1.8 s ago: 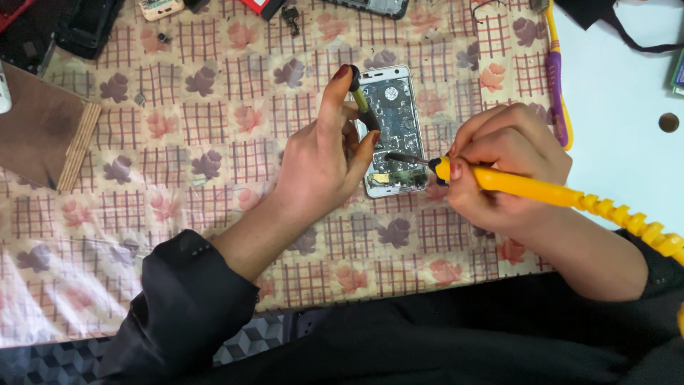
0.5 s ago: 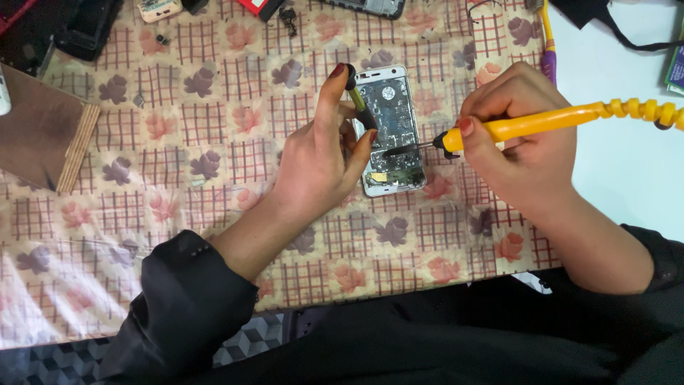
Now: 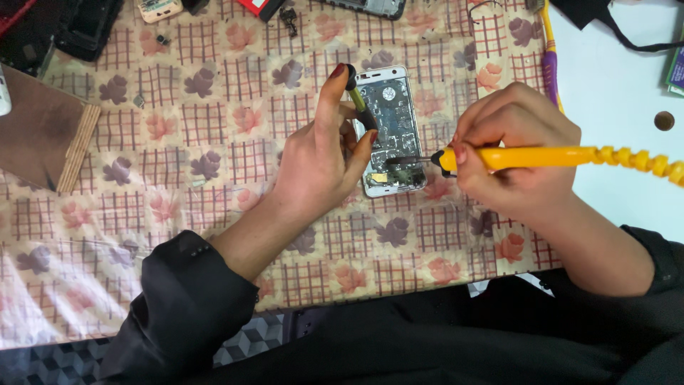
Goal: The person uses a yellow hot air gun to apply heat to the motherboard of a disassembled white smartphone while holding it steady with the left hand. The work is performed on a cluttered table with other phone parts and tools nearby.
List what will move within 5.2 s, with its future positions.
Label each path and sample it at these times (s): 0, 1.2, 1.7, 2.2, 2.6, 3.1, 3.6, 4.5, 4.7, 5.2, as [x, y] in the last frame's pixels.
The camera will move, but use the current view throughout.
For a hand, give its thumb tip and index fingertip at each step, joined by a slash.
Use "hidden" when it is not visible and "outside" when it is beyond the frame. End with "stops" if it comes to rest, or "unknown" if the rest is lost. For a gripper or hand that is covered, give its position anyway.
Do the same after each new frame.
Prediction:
yellow soldering iron: [515, 157] [516, 140] [522, 138] [513, 157] [513, 153] [511, 148] [528, 130] [507, 151] [505, 149] [505, 144]
right hand: [455, 141]/[475, 144] [463, 128]/[486, 134] [469, 122]/[491, 134] [457, 139]/[480, 146] [458, 137]/[481, 144] [455, 138]/[470, 137] [482, 118]/[493, 132] [456, 137]/[474, 141] [456, 136]/[472, 140] [459, 133]/[474, 137]

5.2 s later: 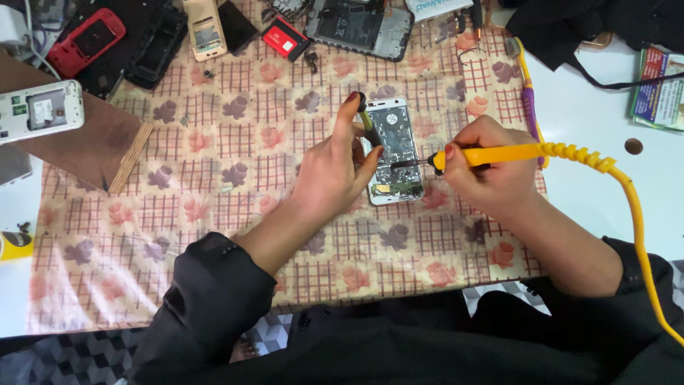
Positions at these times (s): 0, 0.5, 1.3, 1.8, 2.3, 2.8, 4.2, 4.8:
yellow soldering iron: [487, 156] [486, 155] [488, 154] [487, 153] [492, 154] [490, 157] [488, 165] [493, 144]
right hand: [449, 147]/[461, 151] [448, 146]/[461, 152] [446, 147]/[460, 151] [448, 146]/[462, 150] [452, 142]/[463, 148] [450, 145]/[462, 150] [445, 154]/[459, 158] [458, 136]/[468, 146]

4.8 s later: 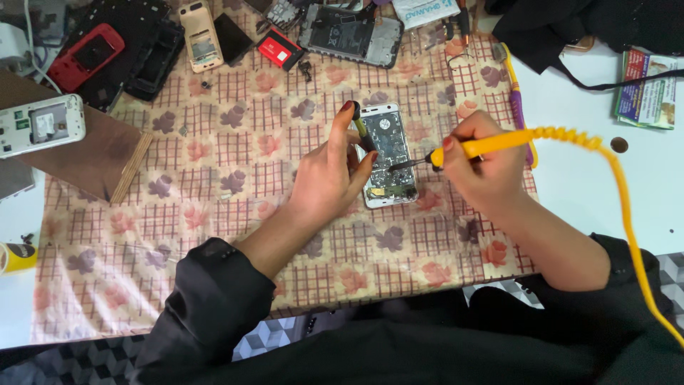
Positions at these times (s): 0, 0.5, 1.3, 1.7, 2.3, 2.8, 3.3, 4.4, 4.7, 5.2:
yellow soldering iron: [481, 147] [480, 153] [478, 145] [475, 157] [474, 155] [473, 164] [472, 168] stops
green and black screwdriver: [363, 133] [363, 133] [363, 133] [361, 133] [362, 134] [362, 134] [362, 134] [351, 125] stops
left hand: [370, 157]/[343, 104] [370, 158]/[344, 104] [370, 158]/[344, 104] [369, 158]/[340, 105] [369, 158]/[340, 105] [370, 159]/[342, 105] [370, 159]/[343, 105] [360, 150]/[322, 94] stops
right hand: [447, 140]/[456, 149] [444, 146]/[455, 154] [439, 141]/[453, 149] [436, 151]/[449, 157] [438, 149]/[451, 157] [434, 155]/[447, 160] stops

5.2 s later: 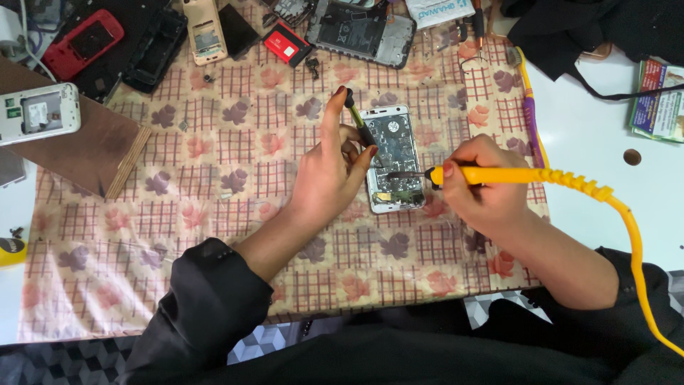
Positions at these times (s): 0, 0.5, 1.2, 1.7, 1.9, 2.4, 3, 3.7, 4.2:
right hand: [445, 163]/[455, 168] [445, 161]/[457, 168] [443, 162]/[456, 167] [444, 160]/[456, 164] [442, 163]/[451, 167] [442, 167]/[450, 169] [443, 166]/[450, 170] [438, 168]/[450, 173] [432, 175]/[446, 174]

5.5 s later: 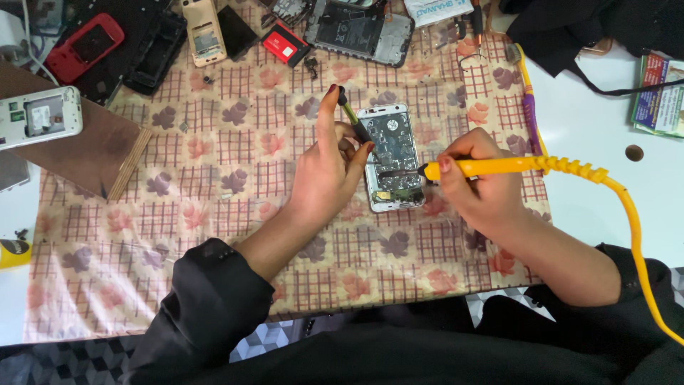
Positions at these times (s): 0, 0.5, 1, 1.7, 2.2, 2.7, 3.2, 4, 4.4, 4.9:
yellow soldering iron: [481, 167] [476, 172] [471, 184] [467, 192] [472, 187] [471, 186] [474, 177] [487, 173] [479, 181] [476, 186]
right hand: [442, 161]/[449, 162] [439, 165]/[446, 164] [433, 175]/[442, 173] [427, 181]/[439, 176] [431, 179]/[441, 173] [429, 177]/[439, 175] [439, 172]/[444, 174] [450, 163]/[460, 167] [441, 173]/[446, 176] [434, 177]/[445, 179]

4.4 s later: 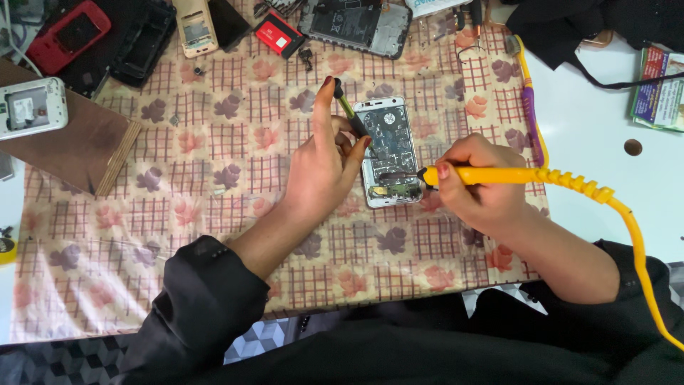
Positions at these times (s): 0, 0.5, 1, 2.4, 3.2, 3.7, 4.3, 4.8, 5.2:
yellow soldering iron: [479, 175] [476, 181] [479, 178] [479, 180] [471, 196] [475, 188] [482, 177] [482, 168] [482, 170]
right hand: [440, 167]/[445, 171] [433, 172]/[444, 174] [438, 166]/[447, 172] [438, 171]/[448, 170] [427, 179]/[443, 180] [432, 176]/[444, 175] [444, 168]/[449, 168] [443, 159]/[453, 161] [443, 160]/[455, 163]

